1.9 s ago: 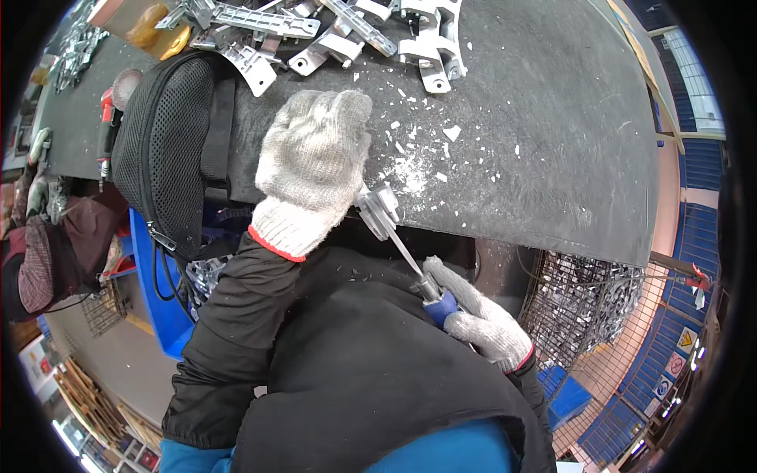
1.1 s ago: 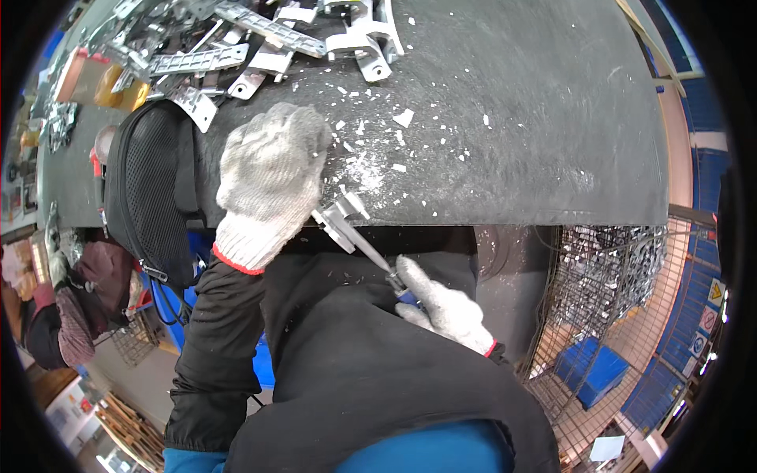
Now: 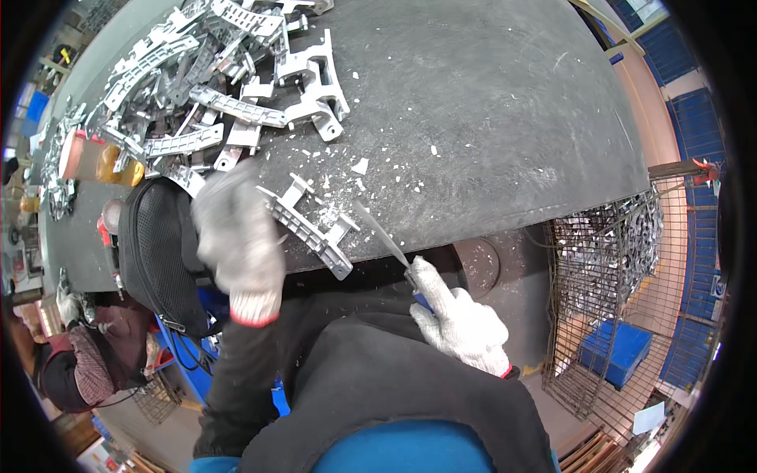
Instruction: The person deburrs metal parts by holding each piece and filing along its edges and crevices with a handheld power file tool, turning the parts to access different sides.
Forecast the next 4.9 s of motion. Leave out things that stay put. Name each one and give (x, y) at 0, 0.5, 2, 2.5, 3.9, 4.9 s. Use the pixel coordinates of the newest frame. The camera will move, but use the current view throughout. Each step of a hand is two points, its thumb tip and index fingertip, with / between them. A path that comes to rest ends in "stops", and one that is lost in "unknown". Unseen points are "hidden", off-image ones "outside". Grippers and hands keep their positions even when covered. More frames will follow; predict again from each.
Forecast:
curved silver metal hinge bracket: (303, 225) (311, 215) (322, 309) (306, 310) (342, 348) (340, 351)
blue-handled power file tool: (414, 281) (403, 280) (402, 335) (403, 351) (397, 378) (405, 376)
left hand: (271, 190)/(259, 177) (332, 218)/(318, 213) (324, 319)/(354, 296) (234, 321)/(338, 288) (343, 350)/(347, 338) (342, 349)/(349, 351)
right hand: (414, 317)/(413, 264) (413, 312)/(412, 256) (421, 376)/(405, 302) (415, 386)/(407, 329) (410, 402)/(402, 349) (424, 383)/(393, 352)

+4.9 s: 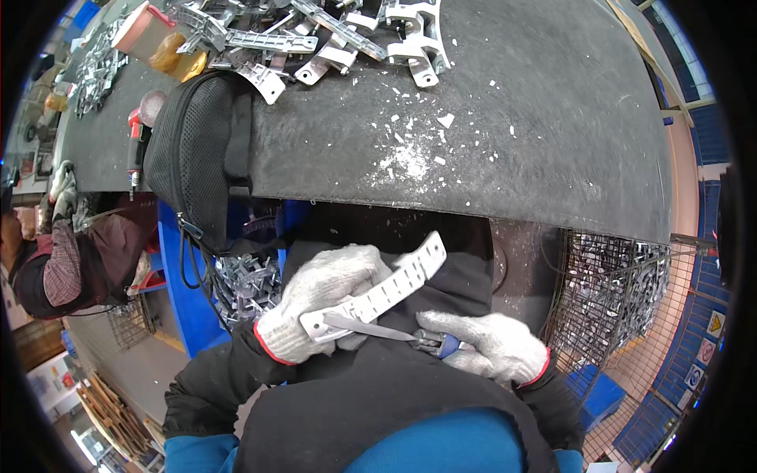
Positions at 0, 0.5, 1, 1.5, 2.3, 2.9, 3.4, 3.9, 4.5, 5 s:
curved silver metal hinge bracket: (381, 296) (367, 271) (373, 291) (375, 294) (293, 218) (319, 212) (288, 153) (277, 141) (297, 133) (364, 180)
blue-handled power file tool: (429, 343) (437, 344) (431, 349) (422, 353) (434, 331) (460, 330) (391, 269) (397, 278) (410, 272) (470, 244)
left hand: (386, 293)/(388, 298) (354, 247)/(364, 265) (372, 302)/(371, 292) (380, 299)/(372, 293) (285, 235)/(289, 223) (299, 238)/(292, 229) (295, 170)/(291, 167) (264, 162)/(263, 155) (303, 136)/(291, 136) (336, 143)/(358, 175)
right hand: (447, 354)/(423, 315) (449, 368)/(436, 318) (442, 373)/(430, 322) (436, 374)/(417, 324) (439, 364)/(443, 304) (476, 370)/(478, 309) (391, 315)/(408, 243) (392, 320)/(412, 248) (414, 330)/(435, 248) (478, 293)/(482, 226)

